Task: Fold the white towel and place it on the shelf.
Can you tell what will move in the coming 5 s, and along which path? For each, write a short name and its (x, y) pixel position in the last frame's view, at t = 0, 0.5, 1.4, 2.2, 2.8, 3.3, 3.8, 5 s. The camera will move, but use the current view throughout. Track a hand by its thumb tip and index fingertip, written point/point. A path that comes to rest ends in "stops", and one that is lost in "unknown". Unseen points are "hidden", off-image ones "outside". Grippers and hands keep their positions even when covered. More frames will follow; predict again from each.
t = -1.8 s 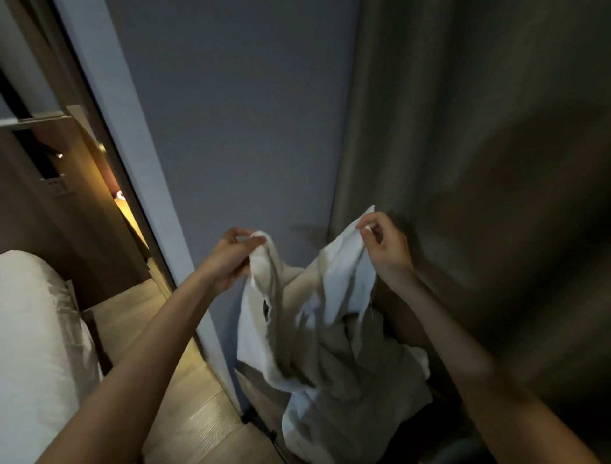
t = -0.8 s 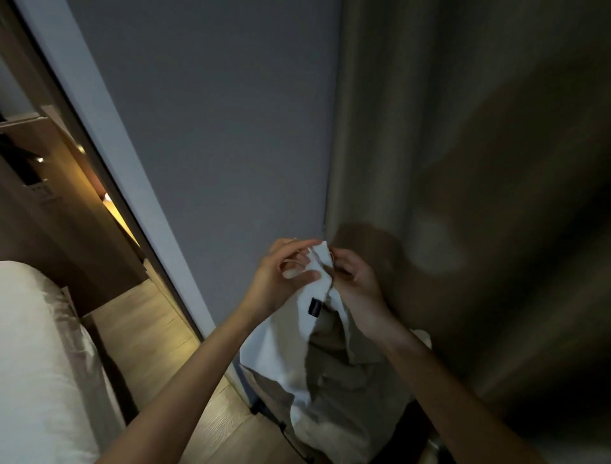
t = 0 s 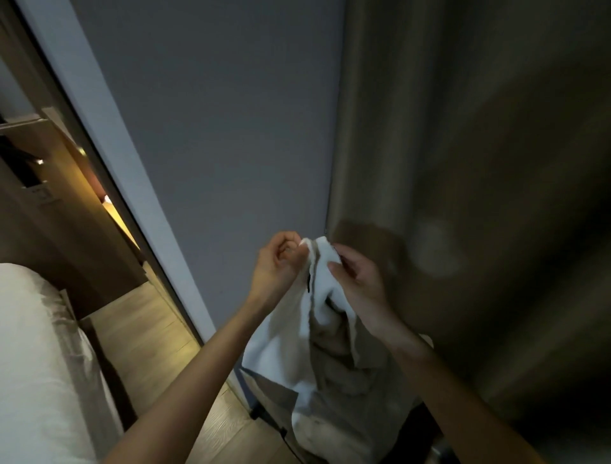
white towel: (307, 340) (303, 348) (350, 291) (356, 302) (355, 358) (340, 364) (337, 353) (207, 355)
left hand: (302, 243)/(301, 250) (310, 257)/(313, 261) (354, 221)/(353, 213) (363, 276)/(336, 236) (302, 326)/(286, 298) (320, 301)/(315, 283) (308, 322)/(305, 326) (84, 230)/(94, 208)
right hand: (328, 260)/(325, 242) (323, 263)/(320, 252) (415, 139)/(405, 130) (439, 57)/(437, 38) (417, 162)/(408, 146) (388, 190)/(378, 176) (402, 183)/(394, 172) (306, 183)/(302, 181)

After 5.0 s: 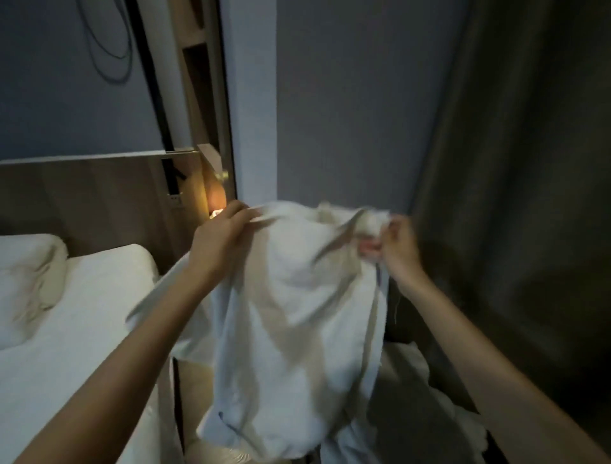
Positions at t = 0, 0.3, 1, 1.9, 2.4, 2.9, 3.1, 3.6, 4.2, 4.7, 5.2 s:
white towel: (291, 325) (244, 336) (190, 355) (214, 391) (210, 398) (266, 351) (278, 349) (283, 359) (275, 368) (261, 391) (246, 407)
left hand: (246, 222)/(253, 211) (207, 222)/(214, 211) (122, 292)/(129, 284) (194, 302)/(198, 300) (223, 305)/(224, 303) (212, 322)/(214, 307) (200, 314)/(205, 306) (191, 331)/(182, 328) (138, 342)/(143, 326) (274, 304)/(263, 281) (233, 287)/(232, 292)
right hand: (387, 223)/(384, 221) (359, 229)/(356, 224) (303, 254)/(301, 252) (325, 314)/(326, 291) (231, 310)/(235, 311) (296, 243)/(292, 244) (326, 242)/(323, 242) (357, 254)/(358, 253) (349, 262)/(347, 262) (277, 287)/(277, 286) (271, 320)/(269, 303)

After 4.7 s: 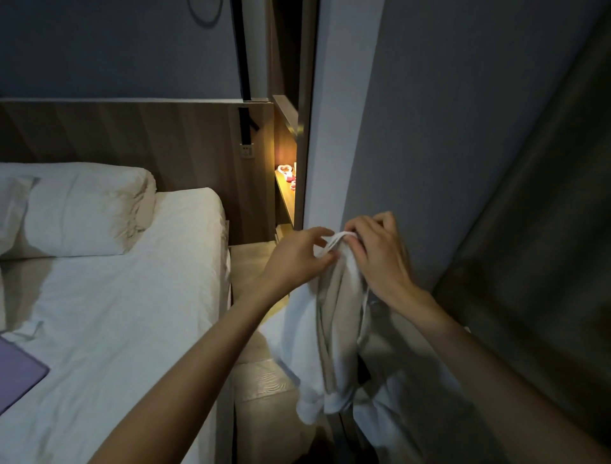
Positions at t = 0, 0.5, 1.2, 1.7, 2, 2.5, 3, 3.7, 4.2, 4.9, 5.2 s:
white towel: (320, 325) (305, 335) (273, 308) (265, 313) (260, 323) (268, 315) (269, 324) (269, 316) (289, 319) (288, 308) (279, 310)
left hand: (341, 251)/(333, 228) (306, 227)/(305, 232) (259, 204)/(256, 207) (255, 208)/(256, 206) (254, 212)/(256, 209) (218, 198)/(217, 198) (223, 204)/(222, 204) (230, 235)/(236, 226) (205, 239)/(210, 222) (197, 237)/(210, 231) (174, 231)/(192, 229)
right hand: (349, 234)/(348, 234) (337, 266)/(336, 250) (325, 287)/(318, 280) (284, 305)/(272, 306) (262, 344)/(268, 314) (282, 313)/(291, 307) (280, 349)/(277, 338) (333, 315)/(338, 310) (348, 278)/(341, 261) (332, 246)/(328, 236) (327, 238)/(320, 222)

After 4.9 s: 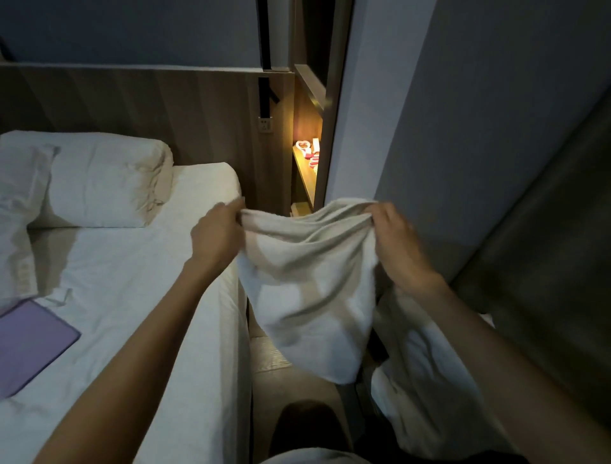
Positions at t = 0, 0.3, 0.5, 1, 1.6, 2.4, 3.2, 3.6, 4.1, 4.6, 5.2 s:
white towel: (310, 287) (302, 289) (303, 292) (281, 273) (256, 225) (212, 188) (214, 220) (213, 226) (213, 226) (212, 227) (208, 229)
left hand: (228, 213)/(241, 207) (207, 206)/(224, 204) (200, 208)/(219, 212) (176, 198)/(192, 192) (168, 164)/(170, 167) (125, 102)/(124, 100) (155, 153)/(150, 155) (171, 149)/(156, 158) (198, 204)/(176, 204) (216, 219)/(208, 225) (187, 225)/(175, 237)
right hand: (371, 228)/(365, 216) (365, 219)/(358, 202) (360, 208)/(349, 202) (328, 186)/(316, 191) (289, 143)/(281, 143) (222, 89)/(212, 85) (202, 139)/(196, 139) (203, 160)/(196, 156) (230, 192)/(235, 188) (235, 209)/(243, 217) (227, 213)/(236, 217)

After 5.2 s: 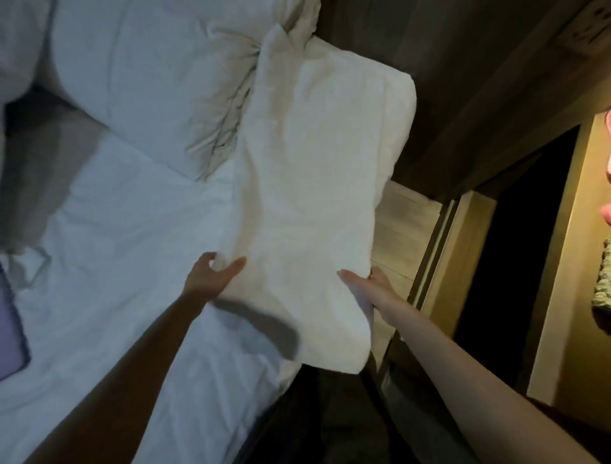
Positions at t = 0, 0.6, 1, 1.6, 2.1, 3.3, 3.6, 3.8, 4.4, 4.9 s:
white towel: (305, 206) (303, 196) (304, 196) (295, 189) (286, 190) (266, 199) (280, 203) (286, 200) (301, 205) (299, 205)
left hand: (245, 259)/(222, 258) (220, 301)/(206, 310) (334, 353)/(307, 276) (227, 267)/(233, 256) (176, 224)/(186, 222) (141, 228)/(155, 226) (247, 287)/(262, 288) (299, 317)/(311, 299) (243, 321)/(241, 297) (243, 349)/(239, 314)
right hand: (339, 269)/(353, 267) (352, 296)/(365, 291) (339, 285)/(334, 272) (318, 310)/(313, 288) (248, 310)/(254, 284) (256, 354)/(235, 320) (336, 317)/(326, 297) (326, 288)/(315, 297) (377, 341)/(383, 324) (343, 303)/(351, 302)

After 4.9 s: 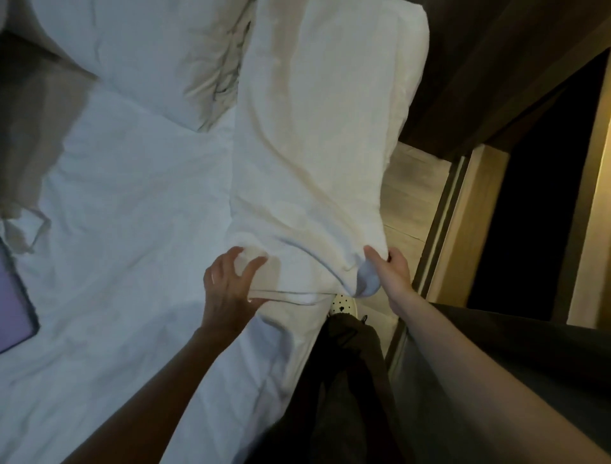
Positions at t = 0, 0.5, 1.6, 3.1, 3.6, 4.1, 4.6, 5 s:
white towel: (310, 153) (317, 161) (297, 171) (294, 198) (295, 191) stops
left hand: (264, 300)/(257, 264) (214, 302)/(218, 301) (201, 263)/(204, 273) (196, 337)/(175, 302) (250, 314)/(252, 283) (279, 198)/(279, 163) (315, 76)/(311, 54) (321, 70)/(306, 40)
right hand: (367, 247)/(374, 248) (375, 252)/(386, 243) (333, 262)/(345, 256) (305, 347)/(326, 332) (368, 323)/(380, 299) (385, 202)/(386, 186) (379, 97)/(388, 88) (372, 96)/(382, 96)

